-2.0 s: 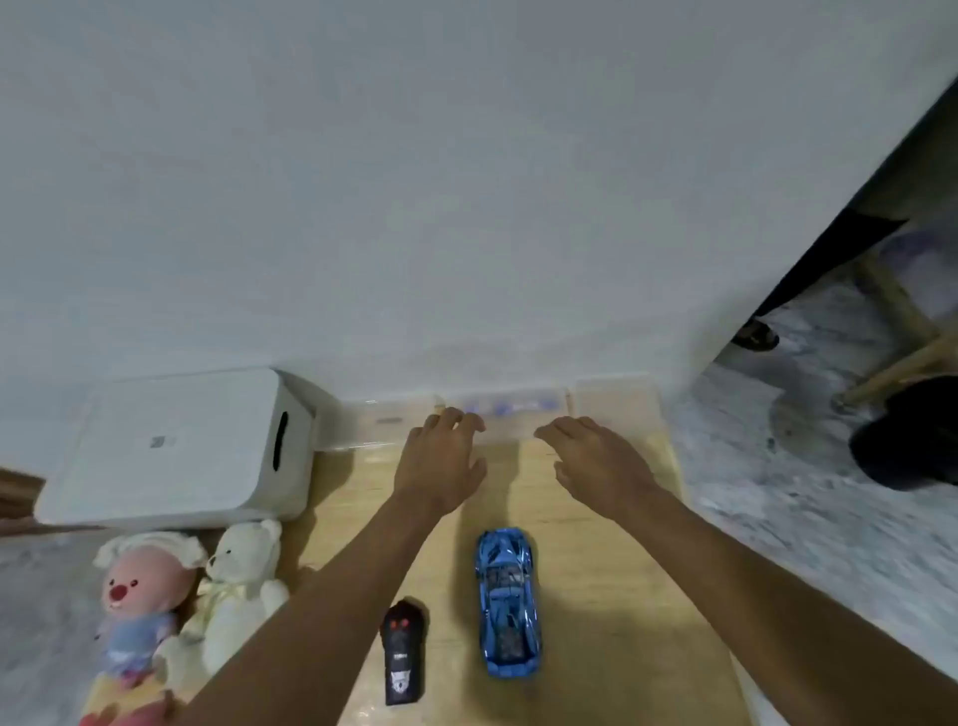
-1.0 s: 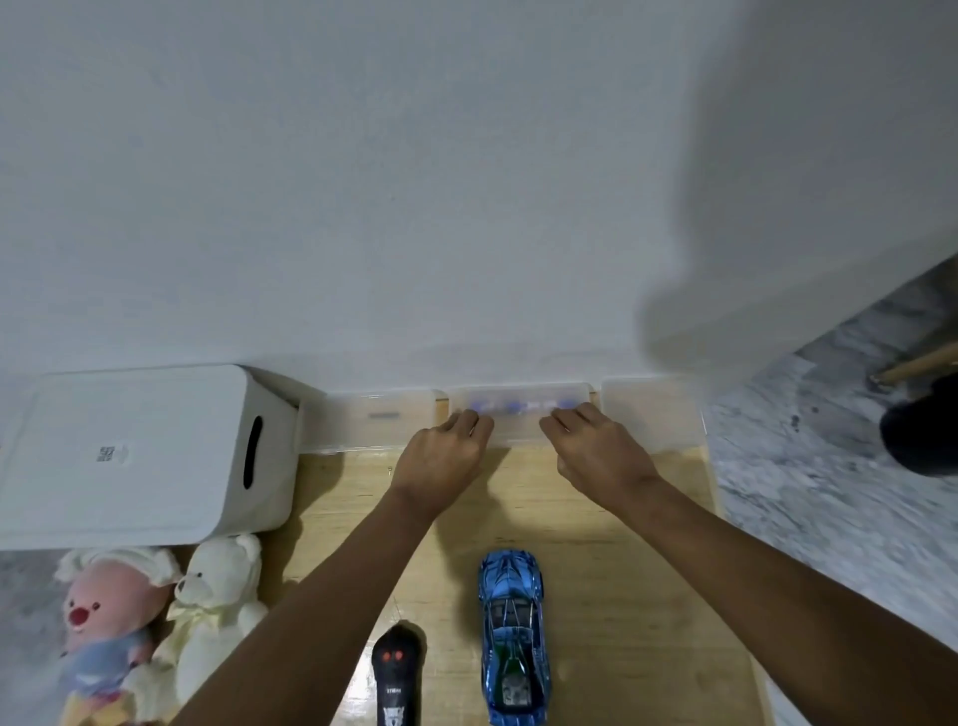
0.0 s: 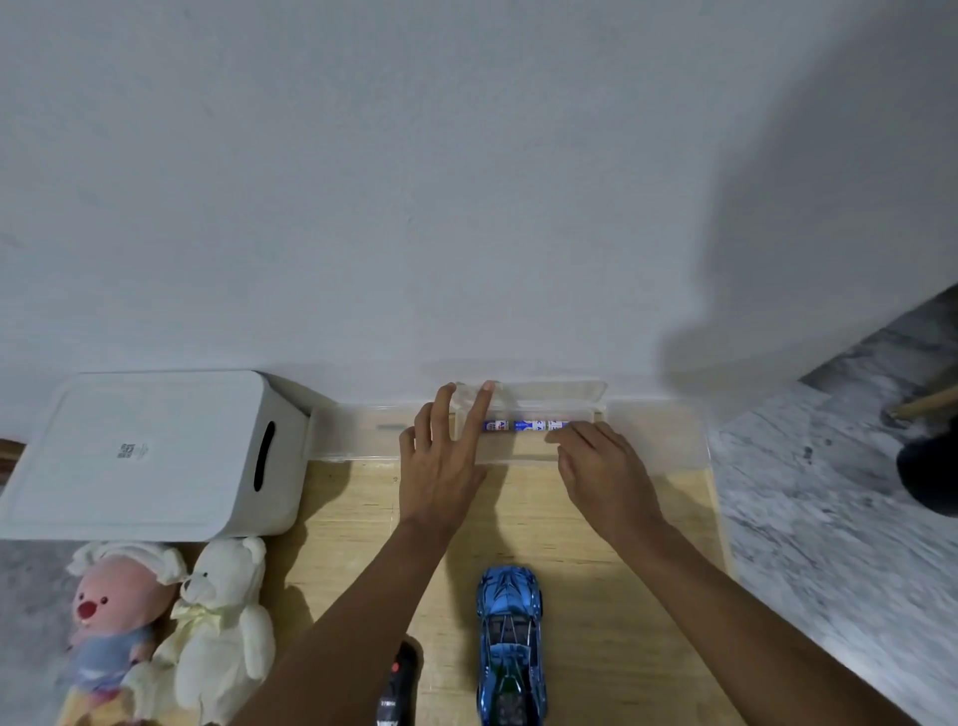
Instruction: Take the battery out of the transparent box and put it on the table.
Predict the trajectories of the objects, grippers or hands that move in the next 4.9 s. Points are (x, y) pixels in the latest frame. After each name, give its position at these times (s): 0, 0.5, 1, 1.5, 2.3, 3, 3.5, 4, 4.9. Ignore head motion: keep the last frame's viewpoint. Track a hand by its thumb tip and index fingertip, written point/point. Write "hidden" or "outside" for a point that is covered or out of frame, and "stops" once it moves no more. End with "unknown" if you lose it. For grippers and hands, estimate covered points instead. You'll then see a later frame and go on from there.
blue and white battery: (497, 427) (497, 427) (497, 427) (497, 427) (490, 435) (517, 496) (514, 496) (517, 491) (522, 481)
blue and white battery: (530, 425) (528, 431) (521, 428) (527, 443) hidden hidden (528, 493) hidden hidden
right hand: (576, 457)/(555, 432) (574, 437)/(556, 428) (530, 432)/(533, 423) (544, 438)/(532, 433) (505, 430)/(505, 426) (545, 492)/(532, 478) (542, 501)/(525, 480) (503, 514)/(494, 492) (533, 523)/(526, 508)

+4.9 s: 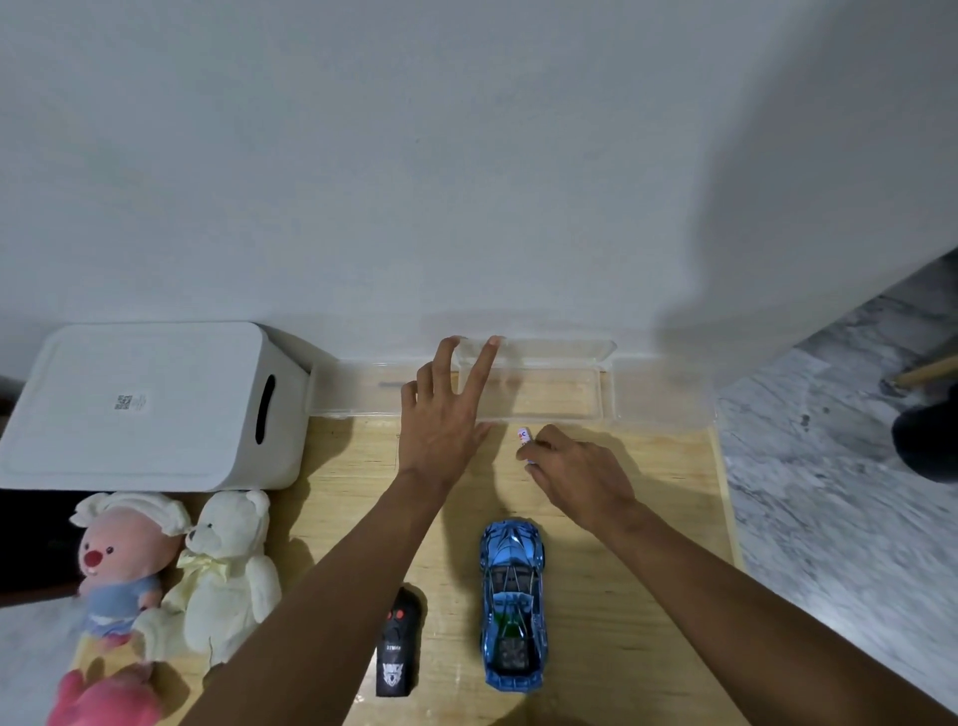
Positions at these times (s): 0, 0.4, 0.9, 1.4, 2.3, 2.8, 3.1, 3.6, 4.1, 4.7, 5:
left hand: (489, 428)/(482, 337) (488, 428)/(481, 338) (492, 426)/(482, 342) (488, 435)/(479, 353) (472, 448)/(460, 386) (340, 415)/(360, 381) (336, 455)/(357, 411) (374, 416)/(358, 386) (371, 415)/(340, 339) stops
right hand: (536, 480)/(529, 465) (560, 485)/(523, 455) (575, 476)/(572, 459) (593, 410)/(591, 369) (554, 420)/(557, 402) (449, 423)/(416, 387) (457, 448)/(426, 406) (424, 409)/(405, 384) (405, 359)/(410, 337) (412, 395)/(402, 398) (405, 396)/(399, 394)

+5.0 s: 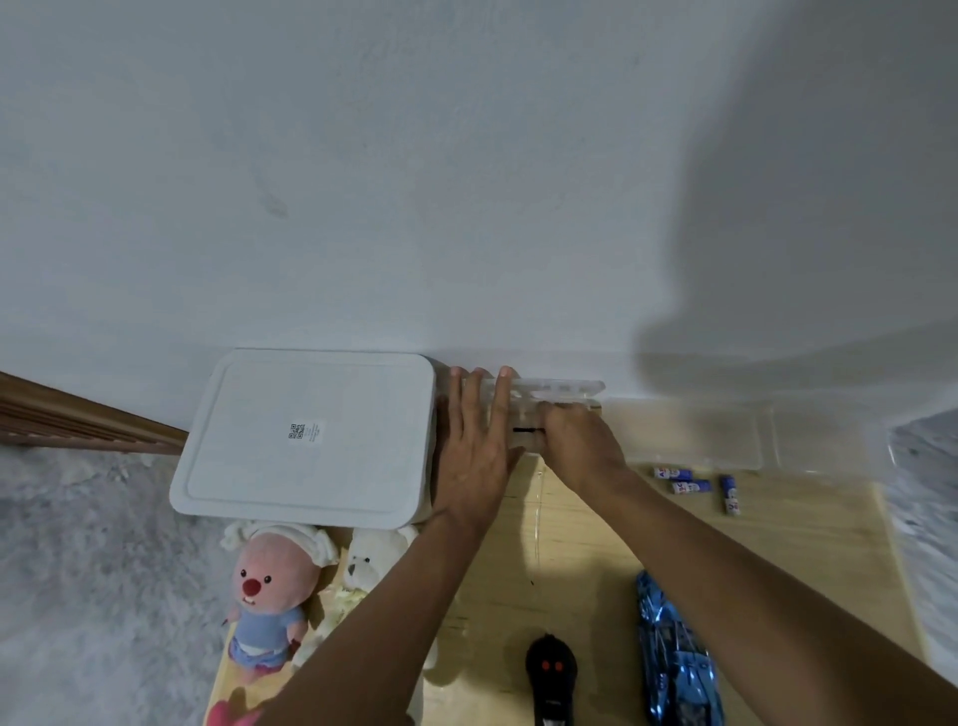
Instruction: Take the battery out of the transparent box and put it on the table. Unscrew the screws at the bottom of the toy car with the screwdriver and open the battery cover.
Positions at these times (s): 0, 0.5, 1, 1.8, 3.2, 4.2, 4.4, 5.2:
blue toy car: (678, 662) (678, 662) (678, 662) (701, 635) (759, 613) (733, 610) stops
black battery cover: hidden hidden hidden hidden (787, 637) (754, 629) stops
small black screwdriver: (527, 430) hidden hidden (811, 656) hidden hidden hidden hidden
transparent box with hinged lid: (531, 416) (532, 428) (526, 438) stops
left hand: (521, 450)/(495, 372) (509, 471)/(496, 396) (651, 662)/(648, 591) (718, 657)/(713, 600) (795, 680)/(763, 589) (772, 668)/(737, 594) stops
right hand: (549, 431)/(541, 428) (619, 429)/(607, 424) (720, 649)/(719, 613) (749, 662)/(747, 622) (819, 639)/(832, 564) (836, 586)/(845, 574) (831, 586)/(839, 574) (818, 587)/(832, 580)

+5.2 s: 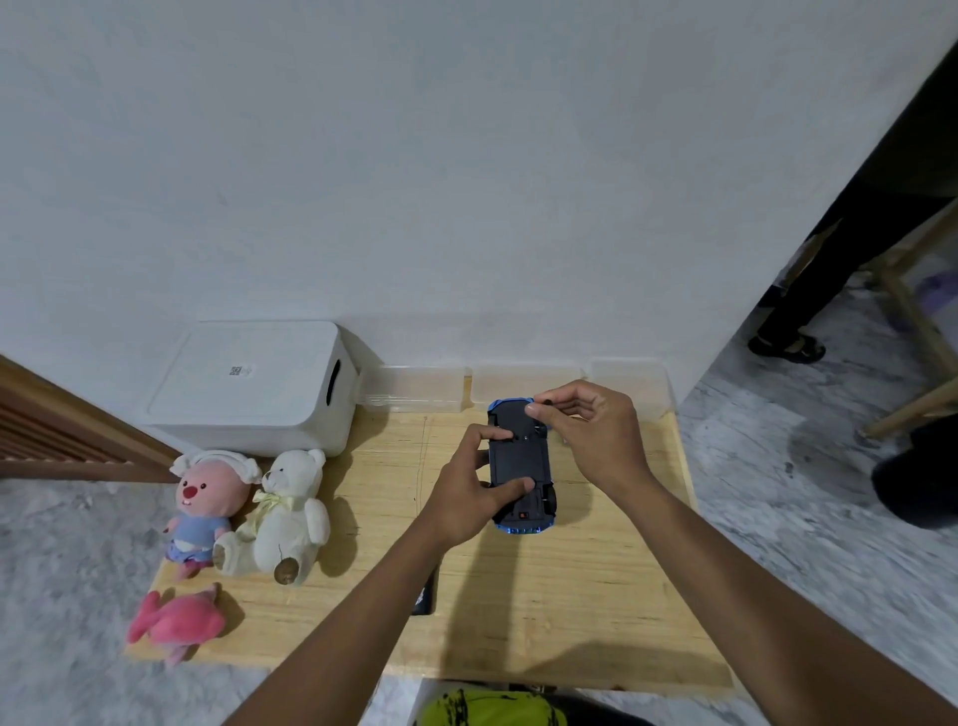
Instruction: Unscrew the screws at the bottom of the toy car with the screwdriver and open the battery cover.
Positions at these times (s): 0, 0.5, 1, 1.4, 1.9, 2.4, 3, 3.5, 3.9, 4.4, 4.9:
blue toy car: (521, 466) (519, 471) (522, 473) (522, 472) (525, 472) (521, 472) (519, 475) (508, 482) (486, 496) (476, 501) (485, 493)
black battery cover: (519, 461) (517, 466) (520, 468) (520, 467) (523, 467) (519, 466) (517, 470) (506, 477) (483, 492) (476, 497) (483, 487)
small black screwdriver: hidden hidden hidden hidden hidden hidden hidden (551, 402) (541, 527) (516, 534) (516, 534)
left hand: (529, 481)/(507, 441) (529, 491)/(504, 446) (532, 495)/(506, 447) (532, 495)/(507, 447) (534, 494)/(509, 447) (531, 494)/(507, 446) (529, 498)/(505, 450) (518, 506)/(496, 457) (493, 527)/(475, 472) (483, 533)/(467, 478) (490, 528)/(473, 449)
right hand: (531, 408)/(539, 404) (528, 424)/(523, 410) (527, 419)/(528, 410) (533, 414)/(524, 405) (528, 420)/(536, 411) (530, 417)/(525, 406) (522, 427)/(527, 419) (547, 408)/(558, 394) (542, 520)/(540, 506) (518, 479)/(512, 457) (488, 509)/(490, 453)

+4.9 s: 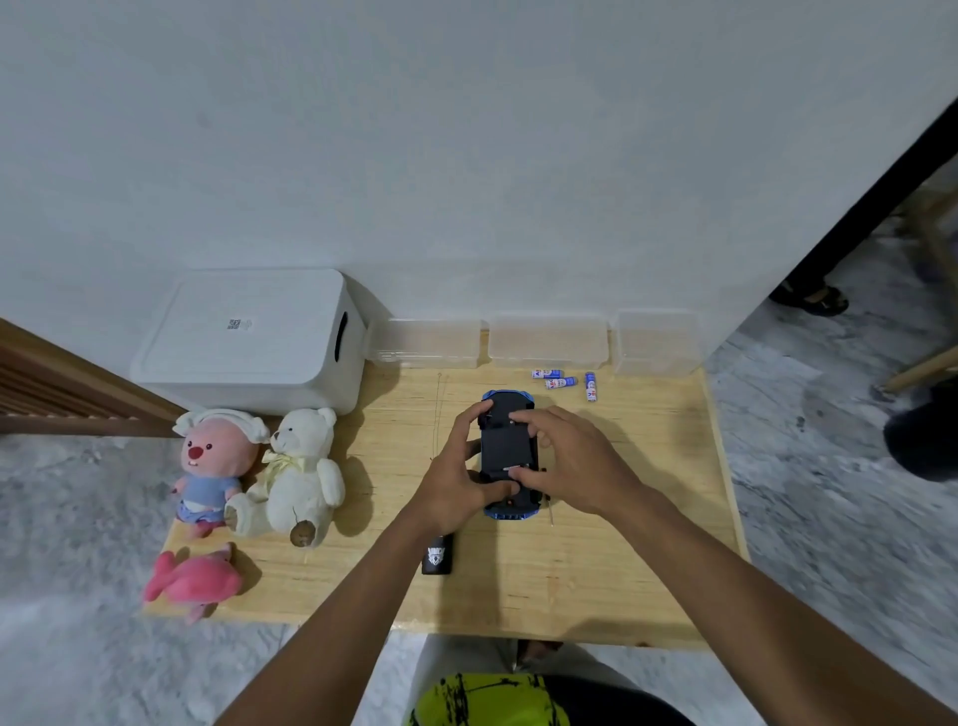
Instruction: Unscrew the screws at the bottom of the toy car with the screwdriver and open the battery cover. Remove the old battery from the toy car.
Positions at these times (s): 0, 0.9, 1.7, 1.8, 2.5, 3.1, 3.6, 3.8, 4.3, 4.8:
blue toy car: (509, 455) (521, 470) (505, 442) (499, 440) (462, 443) (463, 438) (460, 441) (460, 446) (456, 445) (458, 437)
black battery cover: (506, 448) (616, 476) stops
blue and white battery: hidden (517, 456) (512, 432) (509, 430) (465, 413) hidden hidden hidden hidden hidden
blue and white battery: hidden (518, 468) (521, 443) (516, 442) (469, 439) (480, 435) (468, 439) (475, 444) (503, 408) (501, 440)
blue and white battery: hidden (519, 482) hidden hidden (472, 452) hidden hidden hidden (466, 457) (478, 447)
left hand: (515, 491)/(495, 409) (519, 517)/(498, 424) (525, 501)/(490, 405) (522, 500)/(487, 404) (470, 489)/(444, 396) (476, 491)/(452, 392) (474, 493)/(451, 393) (471, 496)/(451, 397) (465, 493)/(445, 396) (476, 492)/(447, 392)
right hand: (513, 472)/(513, 413) (620, 502)/(629, 455) (504, 432)/(529, 430) (499, 432)/(524, 428) (469, 398)/(486, 394) (456, 431)/(493, 432) (453, 442)/(477, 443) (454, 440)/(464, 432) (493, 412)/(487, 418) (459, 442)/(497, 447)

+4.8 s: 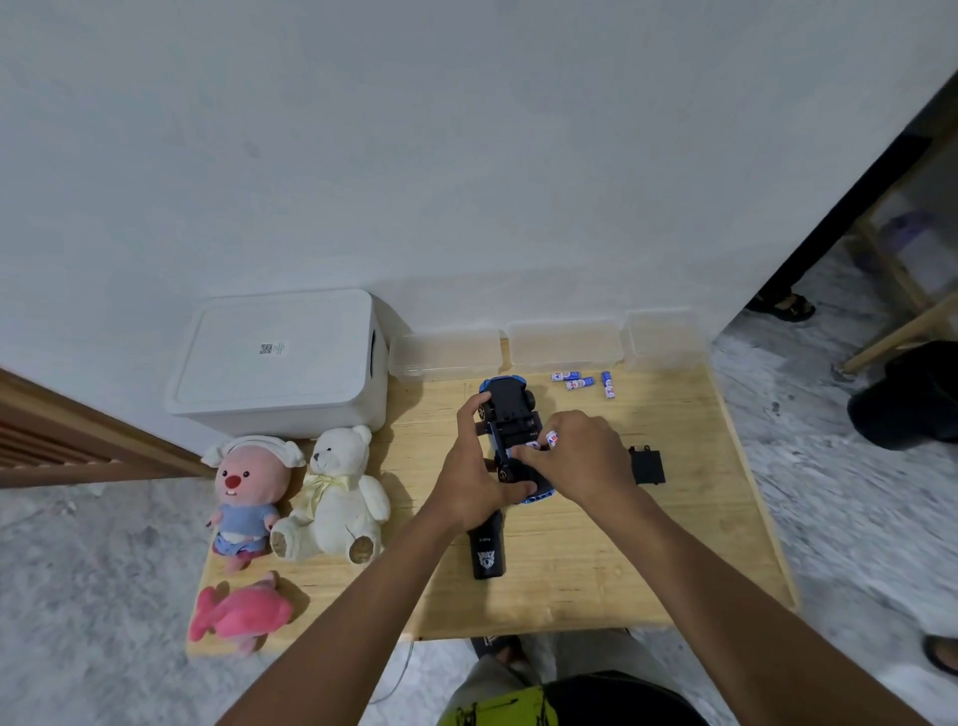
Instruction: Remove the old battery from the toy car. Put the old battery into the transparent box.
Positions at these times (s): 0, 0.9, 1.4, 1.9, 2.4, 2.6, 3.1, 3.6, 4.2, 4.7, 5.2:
blue and white battery: (549, 439) (562, 426) (561, 421) (571, 409) (572, 419) (575, 437) (579, 433) (727, 357) (711, 359) (720, 353) (719, 354)
blue and white battery: (527, 448) (512, 447) (525, 443) (552, 431) hidden hidden hidden hidden hidden hidden hidden
left hand: (532, 491)/(493, 397) (525, 486)/(483, 395) (536, 483)/(499, 389) (542, 485)/(505, 391) (532, 480)/(502, 396) (526, 478)/(503, 399) (519, 483)/(506, 400) (624, 367)/(615, 313) (656, 365)/(650, 323) stops
right hand: (510, 445)/(545, 446) (513, 440)/(539, 436) (517, 422)/(525, 409) (546, 394)/(539, 401) (547, 411)/(536, 410) (541, 450)/(541, 405) (548, 436)/(544, 414) (700, 351)/(713, 370) (685, 360)/(697, 309) stops

